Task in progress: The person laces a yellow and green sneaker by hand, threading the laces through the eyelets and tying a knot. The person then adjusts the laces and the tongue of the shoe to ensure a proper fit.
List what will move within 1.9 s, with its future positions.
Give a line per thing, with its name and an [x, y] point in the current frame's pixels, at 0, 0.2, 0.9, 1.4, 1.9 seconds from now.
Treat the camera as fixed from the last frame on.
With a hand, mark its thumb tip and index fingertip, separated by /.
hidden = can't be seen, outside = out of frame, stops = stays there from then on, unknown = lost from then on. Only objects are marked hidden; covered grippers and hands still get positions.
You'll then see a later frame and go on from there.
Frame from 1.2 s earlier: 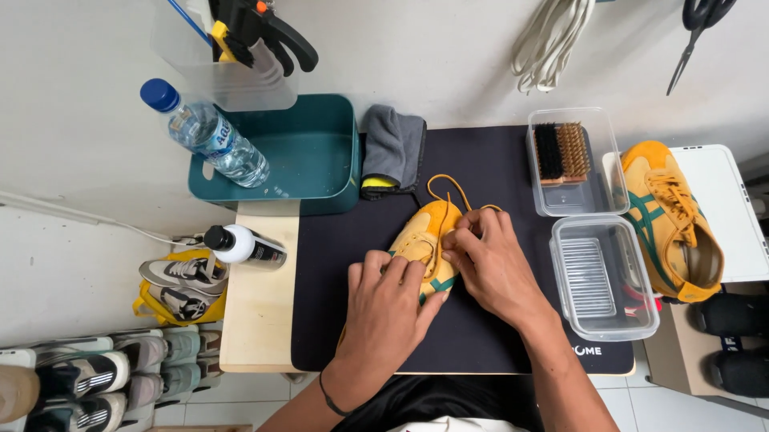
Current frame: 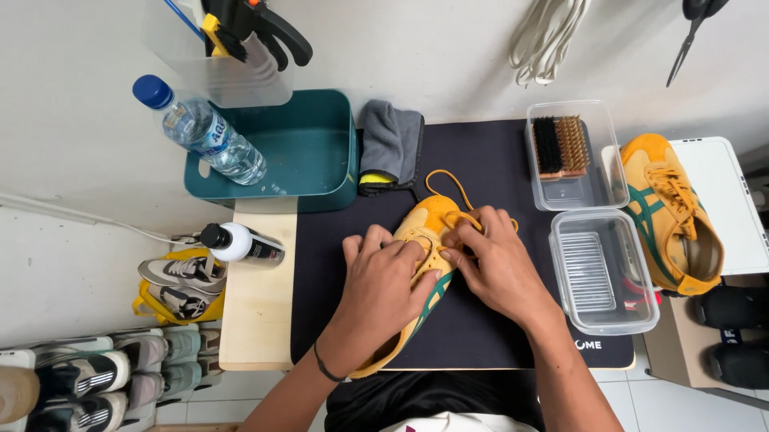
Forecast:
yellow and green sneaker: [406, 283] [405, 282] [402, 284] [389, 285] [385, 296]
yellow shoelace: [464, 214] [465, 213] [477, 206] [473, 205] [468, 163]
left hand: [435, 275]/[421, 264] [436, 271]/[421, 269] [409, 265]/[402, 217] [363, 254]/[379, 245] [398, 251]/[406, 228]
right hand: [446, 251]/[451, 245] [449, 249]/[458, 255] [474, 234]/[474, 207] [491, 234]/[488, 221] [487, 157]/[479, 142]

